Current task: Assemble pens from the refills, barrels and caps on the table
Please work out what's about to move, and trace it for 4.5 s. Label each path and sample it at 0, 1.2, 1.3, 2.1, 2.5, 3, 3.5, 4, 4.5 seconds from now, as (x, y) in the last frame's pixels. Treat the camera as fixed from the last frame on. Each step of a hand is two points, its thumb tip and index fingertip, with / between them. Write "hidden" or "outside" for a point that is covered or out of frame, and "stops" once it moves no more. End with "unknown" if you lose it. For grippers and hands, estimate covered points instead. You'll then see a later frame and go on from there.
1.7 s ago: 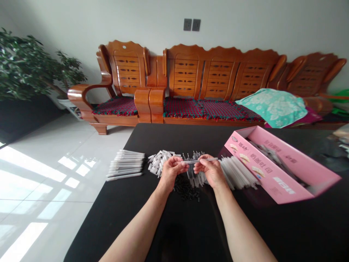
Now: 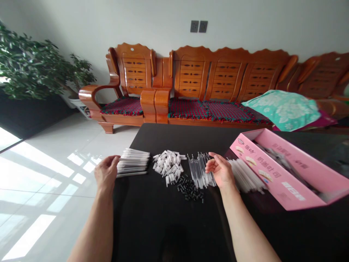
translucent white pen barrel: hidden (217, 171) (216, 170) (218, 164) (217, 162) (218, 156) (219, 157) (207, 160) (204, 163)
thin black pen refill: hidden hidden hidden hidden (191, 157) (187, 166) (189, 169) (197, 169) (201, 165)
left hand: (118, 157)/(118, 157) (189, 169)/(189, 169) (191, 170)/(189, 169) (190, 165)/(189, 167) (187, 163)/(188, 163) (188, 169)/(191, 169) (190, 171)/(192, 171) (196, 169)/(197, 169) (199, 172)/(197, 162)
right hand: (215, 156)/(211, 154) (217, 165)/(217, 168) (216, 163)/(217, 166) (219, 159)/(219, 160) (220, 155)/(220, 158) (221, 156)/(222, 153) (222, 156)/(223, 154) (210, 158)/(210, 157) (207, 159)/(207, 158)

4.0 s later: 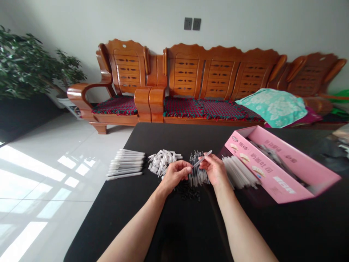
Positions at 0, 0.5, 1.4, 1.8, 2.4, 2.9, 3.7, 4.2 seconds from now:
left hand: (191, 168)/(193, 168) (194, 171)/(193, 160) (186, 168)/(187, 168) (187, 166)/(185, 164) (189, 166)/(186, 166) (188, 165)/(185, 166) (187, 162)/(187, 170) (189, 165)/(186, 166)

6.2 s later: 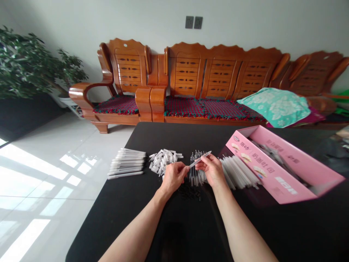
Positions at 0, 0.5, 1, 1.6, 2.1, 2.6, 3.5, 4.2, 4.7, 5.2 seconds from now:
translucent white pen barrel: (200, 159) (206, 162) (209, 157) (205, 157) (202, 159) (201, 160) (199, 163) (145, 154) hidden hidden
translucent white pen cap: hidden hidden hidden (179, 161) (183, 165) (188, 166) (190, 167) (134, 157) hidden hidden
left hand: (190, 167)/(188, 174) (168, 156)/(168, 156) (173, 165)/(176, 165) (179, 161)/(181, 162) (186, 163)/(186, 165) (188, 168)/(189, 166) (189, 168)/(190, 174) (134, 158)/(136, 157) (114, 170)/(117, 168) (130, 159)/(132, 155)
right hand: (202, 157)/(203, 159) (206, 156)/(205, 150) (206, 158)/(205, 152) (202, 158)/(202, 158) (199, 160)/(199, 160) (198, 160)/(198, 161) (197, 161)/(198, 166) (206, 153)/(203, 156) (216, 152)/(213, 153) (207, 159)/(207, 160)

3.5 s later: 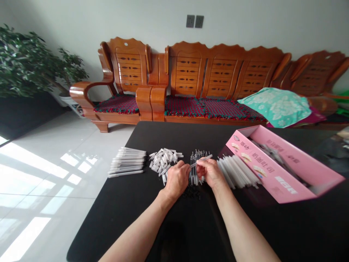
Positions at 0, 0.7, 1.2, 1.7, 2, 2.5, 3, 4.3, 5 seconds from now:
translucent white pen barrel: (199, 162) (145, 153) hidden hidden hidden hidden hidden hidden hidden
translucent white pen cap: (190, 167) (135, 156) hidden hidden hidden hidden hidden hidden hidden
translucent white pen barrel: hidden hidden hidden hidden hidden (217, 173) (214, 161) (218, 152) (208, 155)
thin black pen refill: hidden hidden hidden hidden hidden hidden hidden (186, 165) (193, 165)
left hand: (189, 167)/(190, 173) (134, 157)/(136, 156) (115, 169)/(117, 167) (130, 158)/(132, 154) (172, 158)/(175, 157) (174, 164)/(177, 164) (194, 174)/(188, 172) (187, 169)/(188, 170) (187, 169)/(191, 167)
right hand: (197, 161)/(198, 166) (206, 153)/(203, 155) (216, 152)/(213, 153) (207, 159)/(207, 159) (221, 163)/(221, 165) (215, 169)/(217, 170) (214, 158)/(214, 160) (219, 151)/(218, 152) (209, 153)/(209, 155)

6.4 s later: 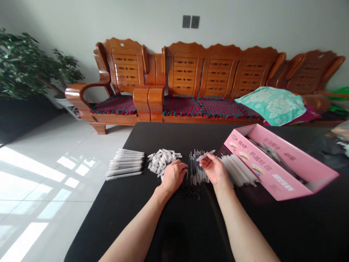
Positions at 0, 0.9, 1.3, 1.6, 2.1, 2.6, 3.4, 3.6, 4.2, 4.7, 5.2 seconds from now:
translucent white pen barrel: (205, 156) (200, 156) (199, 156) (199, 156) (200, 157) (199, 157) (199, 157) (199, 157) (199, 157) (200, 157) (199, 160)
left hand: (186, 169)/(188, 170) (187, 163)/(184, 165) (187, 162)/(184, 165) (187, 162)/(184, 165) (186, 161)/(185, 162) (187, 162)/(185, 163) (188, 163)/(185, 163) (186, 162)/(186, 169) (188, 163)/(186, 166) (187, 166)/(187, 165) (169, 162)/(170, 163)
right hand: (207, 154)/(206, 154) (200, 156)/(200, 156) (199, 156)/(200, 156) (199, 157)/(200, 157) (198, 156)/(200, 157) (198, 156)/(200, 157) (199, 156)/(200, 157) (198, 156)/(199, 157) (198, 156)/(200, 158) (199, 156)/(200, 158) (200, 157)/(200, 148)

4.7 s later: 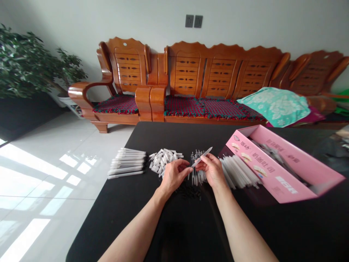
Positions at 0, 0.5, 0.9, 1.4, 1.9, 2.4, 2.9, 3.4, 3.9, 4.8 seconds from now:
translucent white pen barrel: (202, 157) (200, 160) (204, 158) (202, 158) (201, 159) (199, 160) (201, 161) (151, 149) hidden hidden
translucent white pen cap: hidden hidden hidden (175, 159) (178, 161) (185, 164) (189, 165) (138, 152) hidden hidden
left hand: (189, 167)/(188, 165) (171, 162)/(172, 162) (172, 168)/(174, 168) (175, 157)/(176, 156) (179, 160)/(179, 160) (185, 163)/(184, 164) (190, 164)/(188, 165) (138, 153)/(139, 153) (111, 168)/(112, 167) (181, 166)/(182, 167)
right hand: (201, 156)/(202, 158) (202, 157)/(202, 148) (203, 159)/(201, 155) (203, 157)/(201, 157) (201, 158)/(202, 158) (198, 160)/(198, 159) (200, 159)/(199, 159) (204, 155)/(200, 154) (209, 153)/(205, 152) (214, 159)/(214, 162)

